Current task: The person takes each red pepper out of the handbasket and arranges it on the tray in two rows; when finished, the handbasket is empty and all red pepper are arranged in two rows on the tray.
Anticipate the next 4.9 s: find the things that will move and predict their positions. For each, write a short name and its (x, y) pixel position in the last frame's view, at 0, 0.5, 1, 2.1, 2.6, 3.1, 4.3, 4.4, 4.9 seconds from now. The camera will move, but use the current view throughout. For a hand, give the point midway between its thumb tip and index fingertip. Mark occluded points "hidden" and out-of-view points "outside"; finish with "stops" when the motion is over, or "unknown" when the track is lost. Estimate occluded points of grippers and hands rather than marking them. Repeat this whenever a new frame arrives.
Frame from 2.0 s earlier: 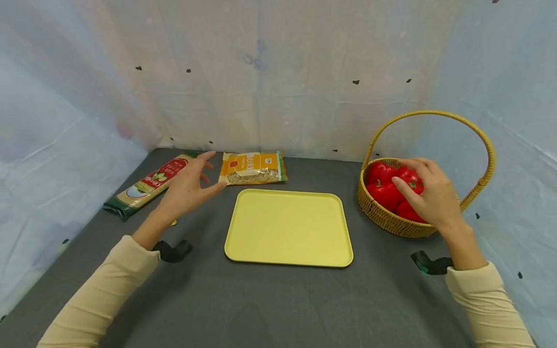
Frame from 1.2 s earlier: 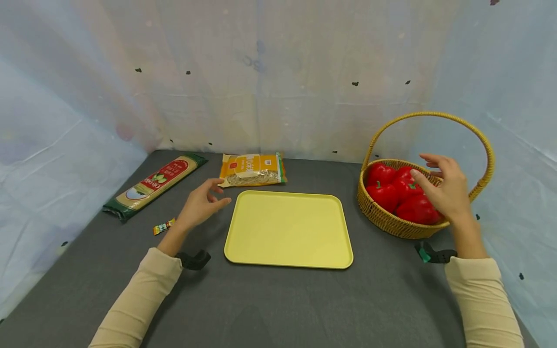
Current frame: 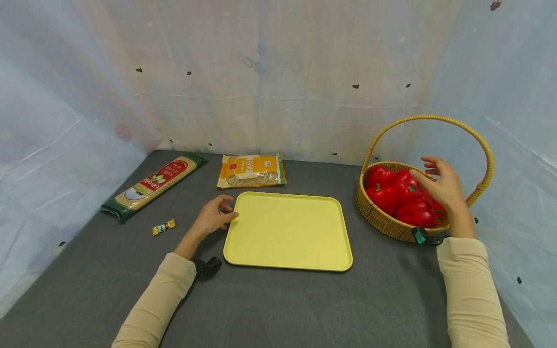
red bell pepper: (407, 186) (407, 186) (407, 186) (407, 186) (406, 185) (408, 185) (380, 168) (371, 169) (331, 172)
right hand: (416, 164) (416, 165) (413, 167) (403, 183) (402, 185) (408, 177) (378, 159) (368, 160) (330, 162)

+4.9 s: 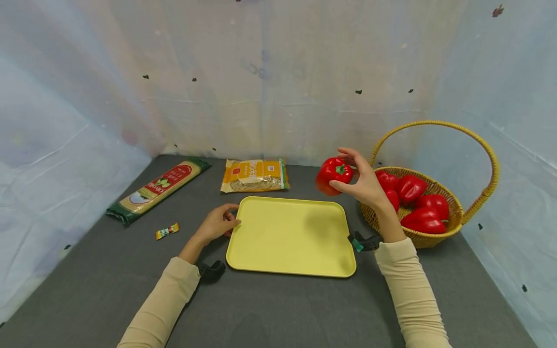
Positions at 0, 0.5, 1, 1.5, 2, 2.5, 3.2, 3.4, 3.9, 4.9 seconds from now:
red bell pepper: (334, 176) (304, 181) (278, 192) (262, 196) (257, 197) stops
right hand: (333, 167) (303, 176) (275, 186) (260, 192) (256, 190) (258, 194) (258, 192) (258, 191) (263, 190) (327, 172)

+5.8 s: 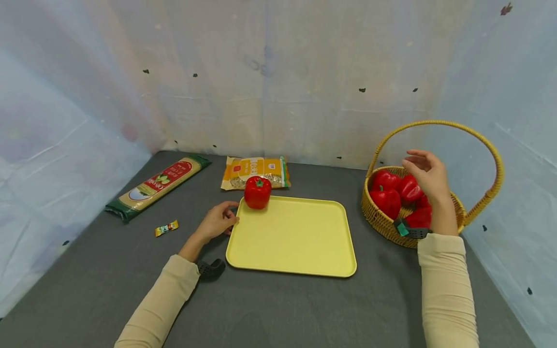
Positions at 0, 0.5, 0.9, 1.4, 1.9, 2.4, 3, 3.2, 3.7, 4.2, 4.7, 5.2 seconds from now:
red bell pepper: (412, 189) (412, 189) (412, 189) (412, 189) (412, 189) (412, 188) (415, 186) (416, 183) (422, 169) (415, 166) (387, 169) (342, 172)
right hand: (403, 157) (418, 157) (421, 158) (418, 165) (415, 171) (413, 181) (414, 180) (416, 176) (421, 161) (415, 158) (388, 162) (337, 170)

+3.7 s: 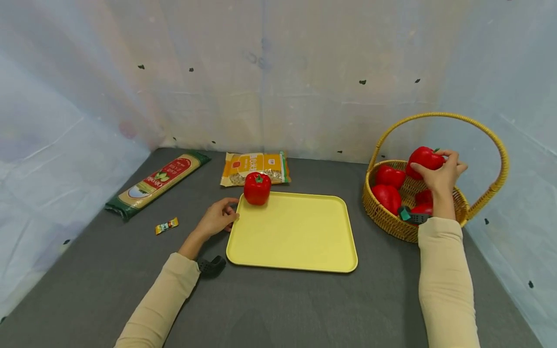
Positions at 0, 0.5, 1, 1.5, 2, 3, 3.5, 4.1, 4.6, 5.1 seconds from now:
red bell pepper: (424, 163) (417, 160) (388, 164) (342, 168) (307, 179) (298, 192) stops
right hand: (424, 155) (417, 152) (390, 157) (337, 166) (302, 177) (293, 190) (292, 190) (293, 189) (301, 183) (321, 176)

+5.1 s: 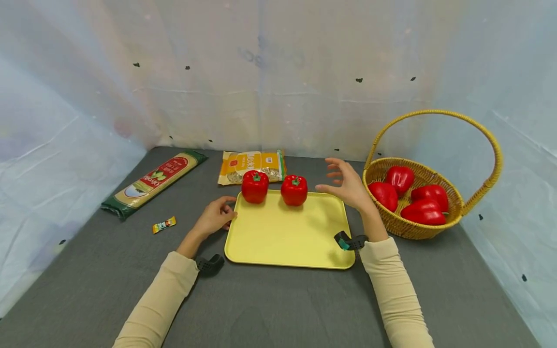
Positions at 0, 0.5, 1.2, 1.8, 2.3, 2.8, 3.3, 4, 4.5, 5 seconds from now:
right hand: (318, 174) (349, 171) (393, 161) (407, 155) (409, 161) (405, 167) (398, 174) (399, 177) (396, 173) (395, 172)

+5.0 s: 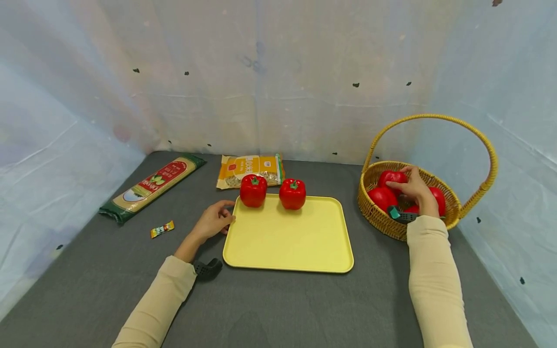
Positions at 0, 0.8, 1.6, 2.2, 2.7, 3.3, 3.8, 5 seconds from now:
red bell pepper: (393, 182) (396, 173) (371, 167) (340, 180) (337, 187) (332, 196) stops
right hand: (393, 175) (396, 169) (372, 164) (338, 175) (333, 184) (329, 192) (328, 193) (359, 182)

